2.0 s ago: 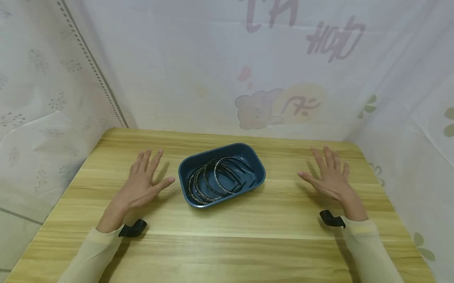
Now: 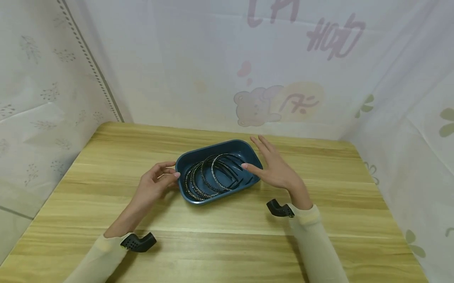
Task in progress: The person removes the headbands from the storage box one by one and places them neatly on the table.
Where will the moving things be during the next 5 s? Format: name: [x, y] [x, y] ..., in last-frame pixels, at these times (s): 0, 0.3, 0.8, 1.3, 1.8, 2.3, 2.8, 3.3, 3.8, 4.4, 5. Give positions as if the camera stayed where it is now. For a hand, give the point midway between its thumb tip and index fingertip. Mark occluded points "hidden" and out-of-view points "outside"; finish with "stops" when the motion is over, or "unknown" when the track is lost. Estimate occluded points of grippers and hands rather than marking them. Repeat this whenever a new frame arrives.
black headband with silver rhinestones: [228, 171] [228, 171] [228, 171] [228, 171] [228, 171] [228, 171] [228, 169] [228, 164] [230, 157] [243, 149] [256, 146]
right hand: [242, 151] [235, 152] [222, 154] [214, 161] [208, 172] [207, 176] [208, 174] [208, 171] [210, 167] [222, 157] [233, 150]

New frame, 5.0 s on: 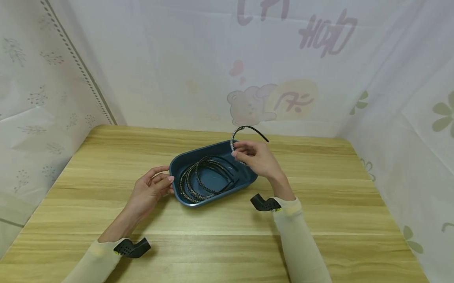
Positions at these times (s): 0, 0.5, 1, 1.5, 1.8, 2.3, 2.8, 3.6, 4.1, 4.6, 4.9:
black headband with silver rhinestones: [250, 145] [258, 142] [266, 139] [268, 139] [271, 140] [271, 142] stops
right hand: [227, 150] [235, 145] [243, 142] [246, 142] [248, 143] [249, 144] [249, 145] [252, 145] [254, 142] [252, 140] [247, 140]

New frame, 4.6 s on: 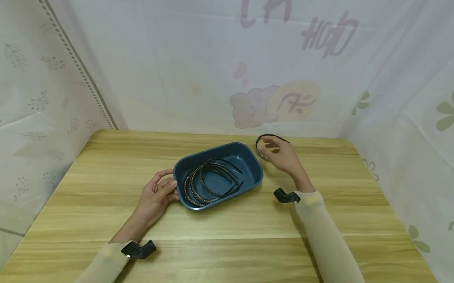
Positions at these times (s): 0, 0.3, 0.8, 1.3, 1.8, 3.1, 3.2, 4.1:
right hand: [255, 144] [251, 144] [241, 146] [231, 150] [221, 157] [197, 179] stops

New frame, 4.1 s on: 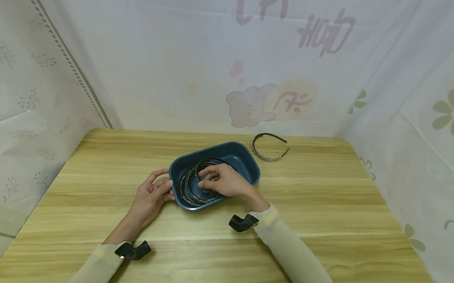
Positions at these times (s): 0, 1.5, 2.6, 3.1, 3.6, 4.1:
black headband with dark beads: [213, 176] [216, 159] [238, 144] [252, 141] [269, 139] [280, 140]
right hand: [193, 181] [197, 169] [217, 152] [231, 145] [246, 140] [257, 140]

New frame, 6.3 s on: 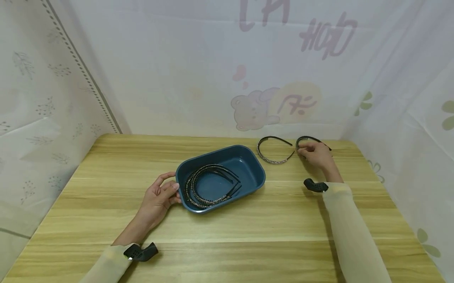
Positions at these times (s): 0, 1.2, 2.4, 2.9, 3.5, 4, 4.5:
right hand: [294, 148] [291, 144] [261, 143] [245, 149] [235, 153] [221, 161] [206, 170]

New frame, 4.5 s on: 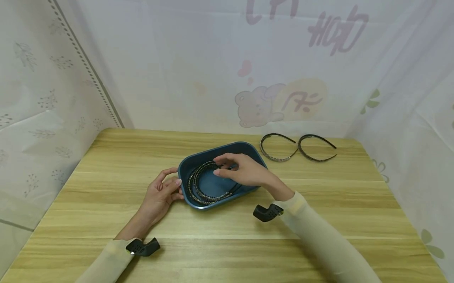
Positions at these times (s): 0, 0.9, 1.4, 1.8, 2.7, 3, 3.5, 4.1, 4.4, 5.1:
black headband with champagne rhinestones: [215, 182] [215, 182] [215, 182] [214, 181] [214, 179] [216, 175] [221, 172] [235, 162] [247, 153] [271, 144]
right hand: [209, 167] [198, 176] [193, 186] [193, 193] [195, 186] [197, 180] [203, 177] [217, 169] [228, 160] [250, 149]

